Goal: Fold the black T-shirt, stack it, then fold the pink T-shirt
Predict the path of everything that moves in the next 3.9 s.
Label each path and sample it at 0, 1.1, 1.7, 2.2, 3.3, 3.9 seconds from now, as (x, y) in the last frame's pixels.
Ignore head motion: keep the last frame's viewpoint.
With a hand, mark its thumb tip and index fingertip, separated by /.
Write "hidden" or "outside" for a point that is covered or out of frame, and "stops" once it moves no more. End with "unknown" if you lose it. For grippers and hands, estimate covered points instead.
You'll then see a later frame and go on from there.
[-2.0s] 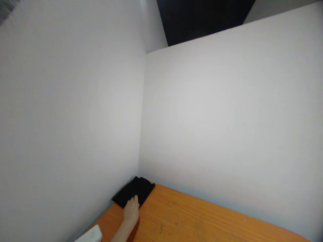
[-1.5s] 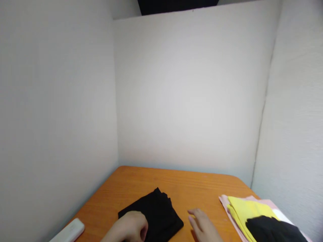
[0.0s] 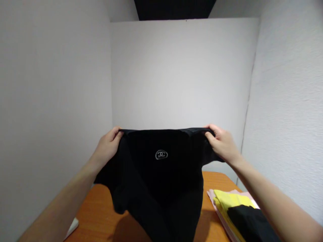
black T-shirt with white logo: (160, 176) (167, 121) (170, 131) stops
left hand: (124, 129)/(124, 133) (153, 107)/(151, 108) (166, 120)/(162, 121) (169, 121)/(164, 121) (154, 124)/(151, 123) (151, 131)/(145, 128)
right hand: (205, 129)/(203, 129) (182, 109)/(185, 109) (180, 125)/(183, 124) (181, 123)/(184, 122) (187, 125)/(189, 123) (197, 131)/(199, 128)

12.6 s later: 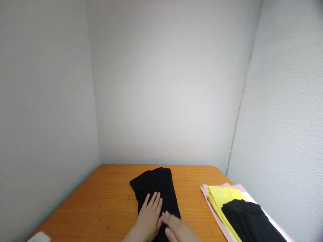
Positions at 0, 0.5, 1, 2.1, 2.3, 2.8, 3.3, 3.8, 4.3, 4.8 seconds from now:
black T-shirt with white logo: (158, 198) (158, 198) (158, 198) (156, 184) (156, 186) (158, 189) (156, 191) (156, 191) (156, 192) (157, 194)
left hand: (166, 218)/(165, 201) (168, 220)/(169, 207) (164, 217)/(170, 210) (130, 179)/(129, 181) (131, 177)/(131, 179) (147, 169)/(146, 173) (152, 184)/(152, 182) (154, 206)/(156, 195) (133, 177)/(133, 178) (134, 179)/(134, 182)
right hand: (165, 222)/(162, 206) (157, 185)/(164, 176) (157, 183)/(165, 175) (147, 192)/(148, 179) (145, 195)/(148, 179) (143, 197)/(146, 180) (152, 194)/(158, 181) (151, 183)/(149, 177) (146, 192)/(149, 178) (143, 202)/(150, 178)

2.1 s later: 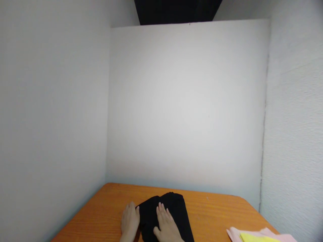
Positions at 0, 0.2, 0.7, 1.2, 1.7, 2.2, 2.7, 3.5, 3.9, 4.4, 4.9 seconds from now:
black T-shirt with white logo: (167, 218) (167, 221) (170, 226) (167, 228) (167, 229) (167, 230) (168, 232) (170, 231) (175, 239) outside outside
left hand: (136, 208)/(135, 209) (137, 204)/(137, 207) (156, 196)/(155, 201) (162, 218)/(162, 215) outside/(167, 236) (139, 206)/(139, 206) (141, 208)/(140, 212) (164, 205)/(163, 206) (171, 229)/(173, 217) outside/(154, 239) outside
right hand: (156, 229)/(157, 209) (153, 235)/(157, 209) (151, 238)/(155, 212) (162, 235)/(169, 214) (161, 217)/(158, 207) (155, 231)/(158, 208) outside/(160, 209) outside/(158, 219) (176, 200)/(176, 205) (175, 212)/(176, 214) (179, 213)/(176, 209)

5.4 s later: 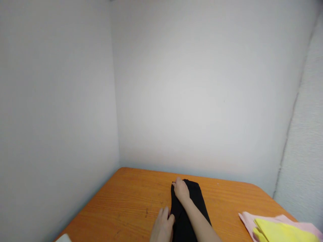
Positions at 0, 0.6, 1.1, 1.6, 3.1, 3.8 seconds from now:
black T-shirt with white logo: (188, 211) (186, 215) (190, 225) stops
left hand: (170, 225)/(176, 223) (169, 230)/(174, 222) outside/(176, 216) (168, 215)/(169, 203) outside/(184, 231) outside/(174, 216)
right hand: (175, 183)/(176, 182) (177, 183)/(175, 180) (169, 197)/(171, 186) (174, 194)/(177, 182) outside outside

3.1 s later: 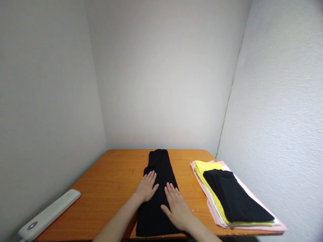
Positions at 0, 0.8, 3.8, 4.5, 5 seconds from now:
black T-shirt with white logo: (160, 195) (160, 195) (161, 173) stops
left hand: (159, 184)/(156, 174) (151, 179)/(150, 168) (146, 168)/(145, 171) (155, 168)/(155, 162) (159, 172)/(158, 165)
right hand: (162, 206)/(165, 188) (170, 207)/(164, 192) (177, 170)/(174, 171) (166, 168)/(167, 161) (164, 181)/(162, 177)

